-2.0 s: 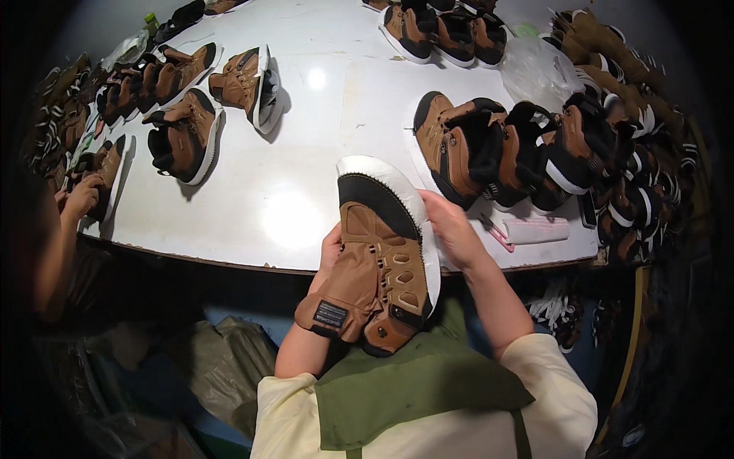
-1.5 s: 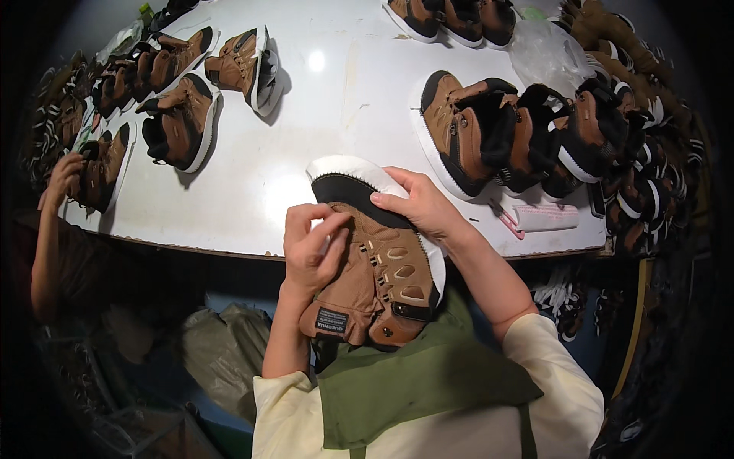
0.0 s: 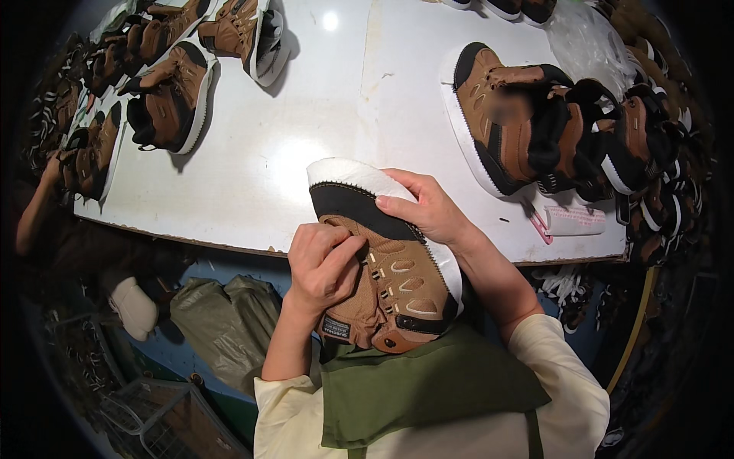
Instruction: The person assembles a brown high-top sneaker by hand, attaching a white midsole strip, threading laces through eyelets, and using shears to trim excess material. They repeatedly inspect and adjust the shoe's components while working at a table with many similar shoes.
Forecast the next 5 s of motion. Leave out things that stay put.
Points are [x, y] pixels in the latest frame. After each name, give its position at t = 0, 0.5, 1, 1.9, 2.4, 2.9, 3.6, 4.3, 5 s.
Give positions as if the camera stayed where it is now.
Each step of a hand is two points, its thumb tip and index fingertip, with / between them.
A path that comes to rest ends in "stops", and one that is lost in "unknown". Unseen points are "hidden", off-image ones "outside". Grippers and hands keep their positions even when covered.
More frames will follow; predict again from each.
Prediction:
brown high-top sneaker upper with white strip: [384, 259] [380, 259] [380, 261] [386, 263] [391, 262] [400, 264] [407, 258] [405, 258] [410, 235]
left hand: [353, 250]/[359, 237] [314, 221]/[301, 188] [329, 222]/[338, 182] [343, 219]/[326, 200] [353, 215]/[331, 196] [372, 216]/[347, 193] [342, 225]/[360, 217] [360, 244]/[356, 207] [349, 192]/[345, 158]
right hand: [378, 199]/[361, 185] [387, 196]/[367, 179] [391, 195]/[369, 179] [406, 207]/[384, 175] [402, 216]/[386, 170] [394, 185]/[387, 175] [409, 151]/[409, 174] [412, 146]/[404, 166] [485, 243]/[473, 179]

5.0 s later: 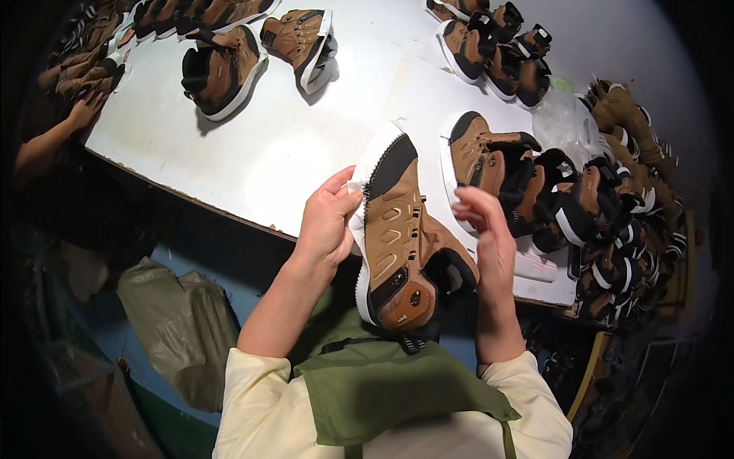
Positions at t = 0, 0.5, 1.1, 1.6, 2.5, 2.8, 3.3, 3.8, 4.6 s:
brown high-top sneaker upper with white strip: [400, 239] [415, 237] [430, 236] [424, 236] [409, 227] [403, 214] [400, 211] [404, 209] [387, 191]
left hand: [363, 191]/[362, 167] [371, 187]/[367, 166] [399, 230]/[402, 213] [391, 231]/[394, 218] [374, 221]/[372, 204] [388, 240]/[378, 211] [377, 237]/[362, 241] [364, 224]/[348, 236] [358, 219]/[357, 206]
right hand: [471, 228]/[463, 193] [471, 254]/[474, 224] [488, 219]/[484, 209] [481, 215]/[476, 210] [469, 195]/[464, 195] [461, 181]/[461, 177] [459, 175]/[463, 169] [467, 235]/[476, 218] [432, 237]/[430, 229]

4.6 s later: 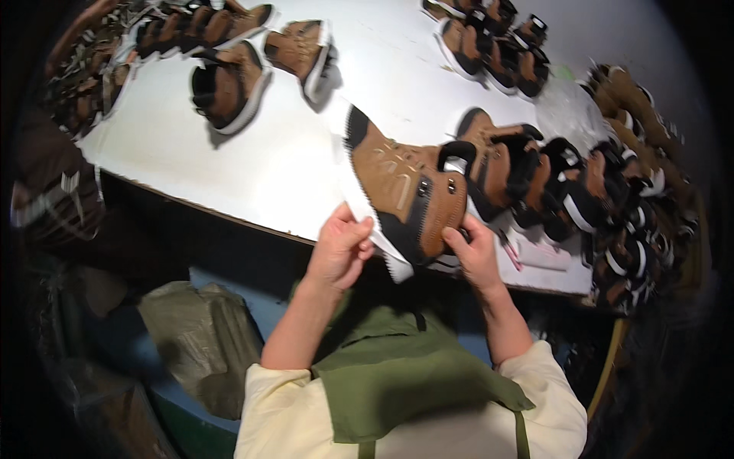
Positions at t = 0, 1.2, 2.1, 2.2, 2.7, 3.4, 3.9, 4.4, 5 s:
brown high-top sneaker upper with white strip: [400, 192] [362, 178] [385, 170] [383, 166] [387, 169] [422, 137] [407, 137] [416, 143] [417, 152]
left hand: [374, 219]/[373, 207] [370, 238]/[363, 225] [372, 240]/[366, 214] [371, 241]/[365, 214] [365, 230]/[356, 193] [374, 195]/[368, 165] [371, 211]/[364, 194] [362, 200]/[354, 203] [363, 203]/[361, 208]
right hand: [446, 234]/[443, 226] [383, 248]/[394, 243] [380, 220]/[395, 216] [375, 227]/[391, 224] [400, 182]/[422, 187] [423, 199]/[450, 150] [398, 222]/[412, 199] [402, 212]/[424, 184] [411, 207]/[434, 176]

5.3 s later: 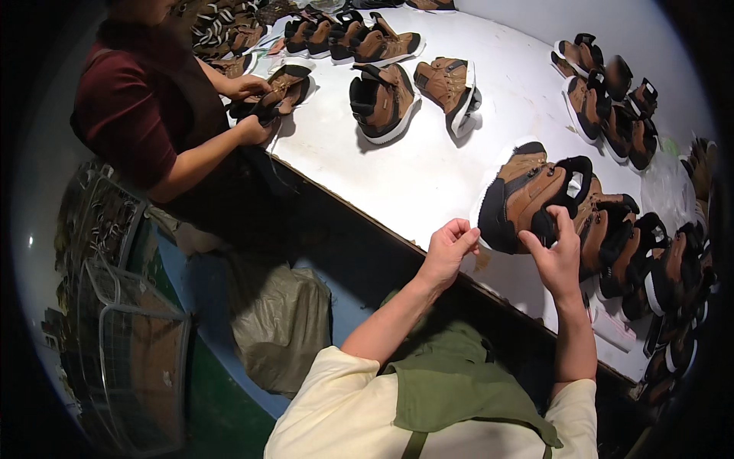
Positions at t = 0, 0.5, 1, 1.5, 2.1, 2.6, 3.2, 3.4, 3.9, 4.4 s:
brown high-top sneaker upper with white strip: [531, 200] [534, 191] [544, 196] [544, 212] [530, 229] [530, 233] [524, 233] [524, 232] [508, 240] [499, 241]
left hand: [476, 229]/[474, 233] [477, 215]/[476, 214] [499, 231]/[498, 225] [486, 264]/[499, 238] [514, 271]/[513, 260] [516, 288]/[514, 280] [516, 297]/[510, 290] [514, 295]/[512, 286] [493, 245]/[503, 229] [502, 248]/[503, 242]
right hand: [523, 236]/[543, 213] [541, 206]/[552, 188] [550, 214]/[564, 195] [558, 244]/[570, 219] [541, 291]/[555, 265] [545, 298]/[557, 275] [546, 302]/[555, 282] [545, 302]/[554, 281] [536, 310]/[539, 292] [530, 310]/[530, 292]

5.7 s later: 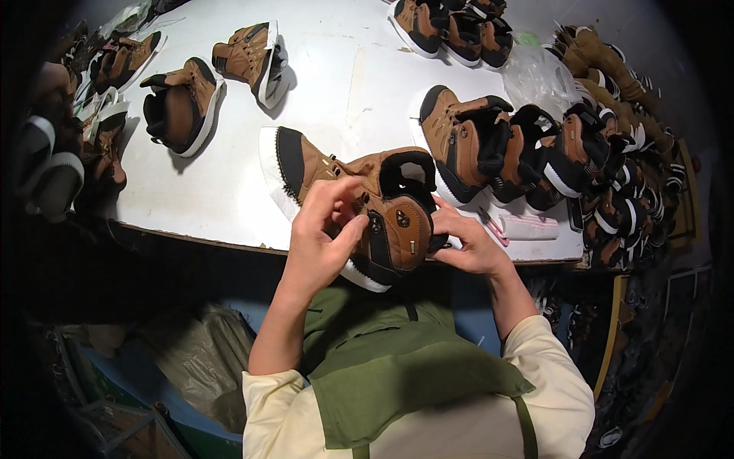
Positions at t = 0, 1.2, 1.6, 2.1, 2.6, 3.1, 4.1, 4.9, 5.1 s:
brown high-top sneaker upper with white strip: [358, 207] [380, 202] [377, 197] [371, 200] [376, 200] [374, 201] [373, 202] [383, 178] [380, 177]
small pink-handled shears: [494, 229] [490, 224] [487, 222] [505, 208] [424, 179] [402, 185] [396, 184] [465, 198] [457, 190]
left hand: [364, 218]/[362, 193] [375, 185]/[375, 185] [369, 181]/[371, 181] [377, 179]/[377, 180] [378, 174]/[379, 176] [380, 177]/[379, 178] [378, 178]/[377, 179] [315, 289]/[313, 297] [320, 282]/[318, 250]
right hand: [430, 256]/[422, 238] [483, 230]/[493, 215] [488, 226]/[493, 215] [508, 201]/[503, 204] [427, 197]/[426, 170] [413, 193]/[427, 184] [405, 190]/[415, 185] [447, 192]/[460, 177] [437, 189]/[450, 169]

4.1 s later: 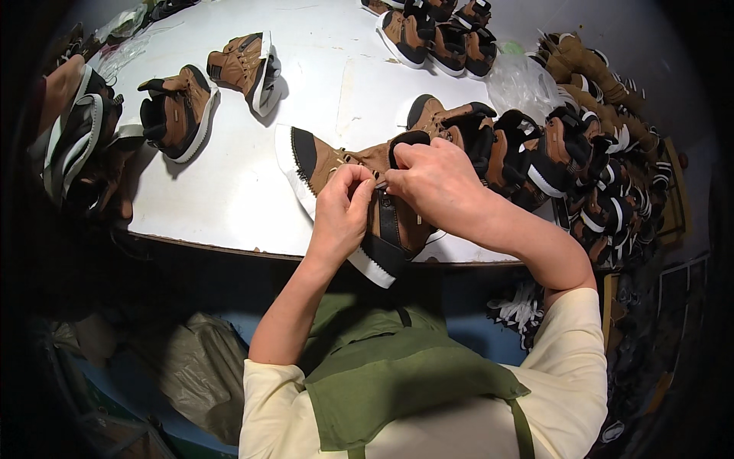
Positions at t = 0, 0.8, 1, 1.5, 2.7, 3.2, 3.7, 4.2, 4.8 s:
brown high-top sneaker upper with white strip: [365, 204] [373, 183] [370, 183] [366, 189] [349, 201] stops
small pink-handled shears: [388, 184] [451, 201] [442, 194] [443, 197] [438, 217] [431, 218] [428, 217] [429, 210] [424, 210]
left hand: [369, 181]/[368, 182] [309, 291]/[307, 300] [314, 284]/[312, 253] [351, 227]/[345, 202] [315, 252]/[313, 234] [304, 248]/[301, 241] [314, 248]/[317, 237] [304, 255]/[304, 248] [316, 244]/[314, 229]
right hand: [395, 191]/[405, 186] [435, 195]/[447, 181] [425, 193]/[437, 173] [412, 207]/[411, 189] [402, 237]/[404, 214] [397, 239]/[398, 215] [397, 239]/[395, 216] [398, 232]/[397, 209] [396, 230]/[395, 205]

